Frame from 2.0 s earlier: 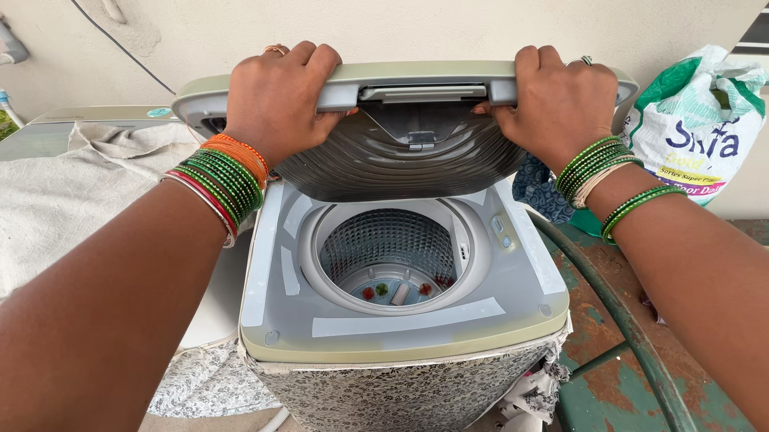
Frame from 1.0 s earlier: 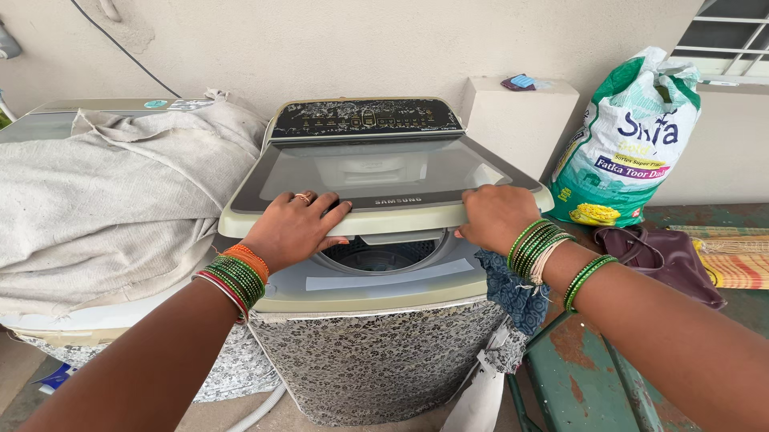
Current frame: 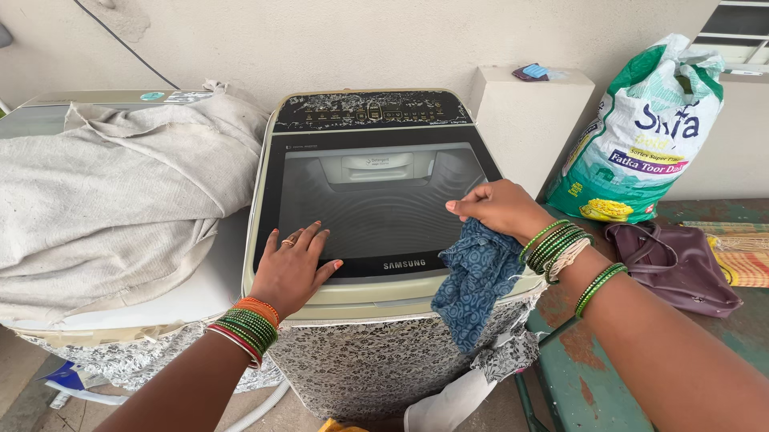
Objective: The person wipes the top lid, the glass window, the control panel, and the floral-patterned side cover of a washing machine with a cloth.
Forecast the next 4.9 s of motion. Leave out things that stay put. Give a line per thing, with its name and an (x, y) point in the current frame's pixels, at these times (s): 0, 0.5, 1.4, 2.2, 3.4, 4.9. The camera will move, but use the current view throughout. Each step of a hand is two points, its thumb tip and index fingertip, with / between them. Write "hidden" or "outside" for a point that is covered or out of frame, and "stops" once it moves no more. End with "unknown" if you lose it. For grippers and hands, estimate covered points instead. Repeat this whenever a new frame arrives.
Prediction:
blue patterned cloth: (477, 278) (403, 243) (494, 198) (353, 221) (286, 249) (479, 155)
left hand: (337, 265)/(322, 232) (305, 202)/(286, 192) (298, 174)/(291, 171) (261, 173)/(269, 176) (234, 179)/(258, 180) (265, 178)/(270, 185)
right hand: (449, 210)/(466, 217) (363, 253)/(392, 223) (478, 186)/(493, 172) (357, 240)/(348, 227) (289, 276)/(268, 268) (471, 145)/(485, 137)

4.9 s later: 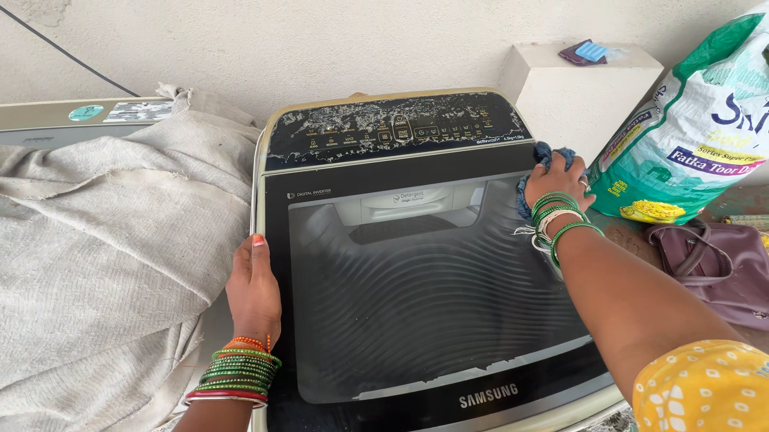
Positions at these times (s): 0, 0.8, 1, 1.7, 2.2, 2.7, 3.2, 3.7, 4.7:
blue patterned cloth: (547, 178) (299, 220) (299, 264) (555, 205) (306, 331) (348, 380) (582, 229) (500, 248) (355, 119)
left hand: (257, 240)/(262, 240) (258, 242)/(255, 238) (256, 243)/(259, 237) (265, 243)/(267, 244) (261, 239)/(267, 243) (254, 245)/(267, 249) (262, 243)/(266, 246) (304, 250)/(260, 238) (304, 285)/(255, 276)
right hand: (538, 166)/(552, 152) (284, 262)/(292, 223) (307, 314)/(289, 281) (528, 222)/(546, 198) (290, 425)/(285, 366) (400, 431)/(362, 419) (570, 262)/(567, 233) (449, 294)/(482, 251) (316, 156)/(338, 124)

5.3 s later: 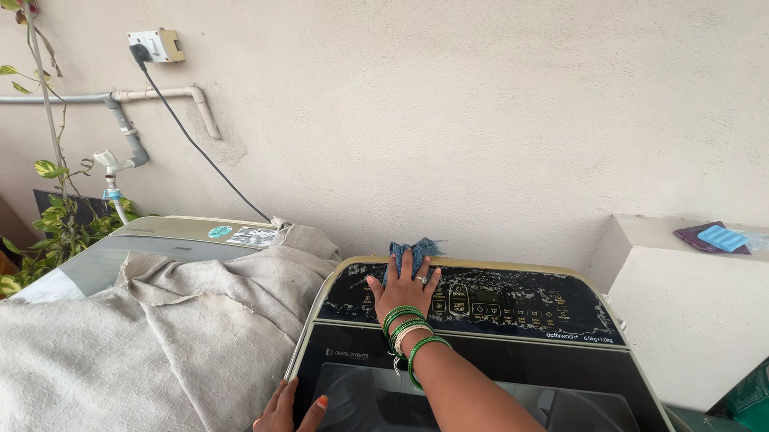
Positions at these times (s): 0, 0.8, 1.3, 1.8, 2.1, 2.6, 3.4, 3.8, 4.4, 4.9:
blue patterned cloth: (412, 256) (354, 266) (336, 276) (310, 299) (322, 286) (354, 293) (342, 287) (436, 294) (376, 294) (359, 293)
left hand: (320, 397)/(289, 384) (356, 344)/(321, 326) (363, 353)/(318, 318) (365, 347)/(300, 325) (366, 348)/(311, 318) (355, 350)/(308, 311) (358, 353)/(317, 306) (363, 348)/(330, 307) (359, 319)/(327, 309) (348, 315)/(319, 310)
right hand: (371, 275)/(396, 256) (345, 294)/(345, 274) (348, 304)/(333, 294) (303, 329)/(294, 323) (326, 284)/(323, 283) (380, 322)/(357, 316) (347, 334)/(327, 312) (483, 326)/(436, 316) (380, 326)/(353, 316) (350, 325)/(338, 318)

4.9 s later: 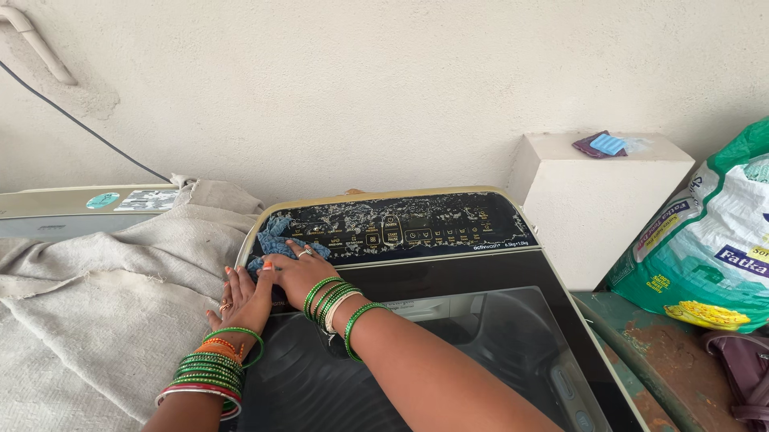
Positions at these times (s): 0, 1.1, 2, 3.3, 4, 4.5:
blue patterned cloth: (279, 244) (465, 230) (508, 231) (360, 247) (507, 215) (275, 242)
left hand: (269, 268)/(236, 269) (397, 290)/(357, 262) (388, 305)/(355, 270) (392, 334)/(356, 291) (385, 336)/(351, 288) (377, 345)/(362, 314)
right hand: (272, 278)/(258, 272) (478, 261)/(452, 253) (538, 266)/(500, 253) (362, 279)/(340, 261) (488, 231)/(490, 202) (289, 270)/(260, 260)

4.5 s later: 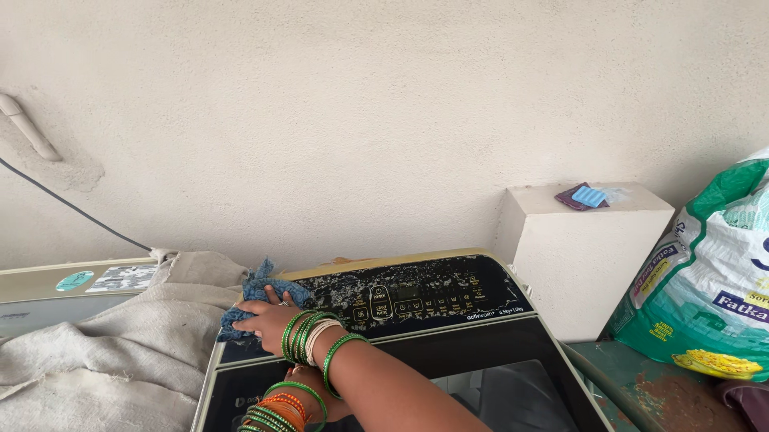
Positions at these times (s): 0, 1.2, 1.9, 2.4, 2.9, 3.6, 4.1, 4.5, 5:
blue patterned cloth: (256, 300) (274, 299) (448, 291) (432, 258) (307, 296) (495, 265) (490, 264) (416, 272) (325, 273)
left hand: (365, 412)/(350, 373) (259, 302)/(248, 298) (305, 328)/(271, 317) (314, 342)/(273, 321) (313, 347)/(273, 319) (315, 355)/(273, 326) (310, 367)/(270, 338) (308, 372)/(271, 343) (307, 355)/(266, 325)
right hand: (271, 330)/(239, 321) (240, 338)/(242, 307) (473, 326)/(438, 305) (419, 277)/(406, 256) (322, 332)/(290, 319) (494, 291)/(485, 271) (485, 256)/(492, 257) (361, 262)/(378, 278) (265, 272)/(274, 280)

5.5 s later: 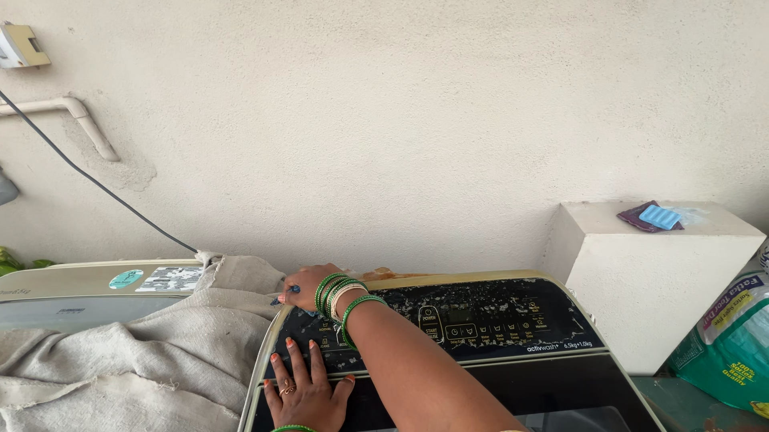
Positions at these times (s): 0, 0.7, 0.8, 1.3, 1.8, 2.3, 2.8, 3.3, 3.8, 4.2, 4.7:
blue patterned cloth: (308, 302) (367, 270) (378, 267) (398, 266) (436, 257) (398, 276) (430, 262) (525, 251) (604, 335) (622, 381) outside
left hand: (350, 377)/(310, 346) (334, 322)/(305, 294) (338, 307)/(312, 277) (345, 301)/(315, 271) (331, 297)/(311, 273) (331, 309)/(313, 277) (325, 315)/(322, 296) (301, 350)/(285, 321) (367, 358)/(343, 321) (385, 404)/(362, 357) outside
right hand: (279, 300)/(291, 292) (350, 271)/(363, 272) (361, 267)/(374, 271) (331, 260)/(343, 267) (418, 248)/(429, 253) (334, 264)/(345, 269) (416, 260)/(426, 263) (524, 250)/(526, 247) (601, 339)/(599, 325) (625, 382)/(622, 370) outside

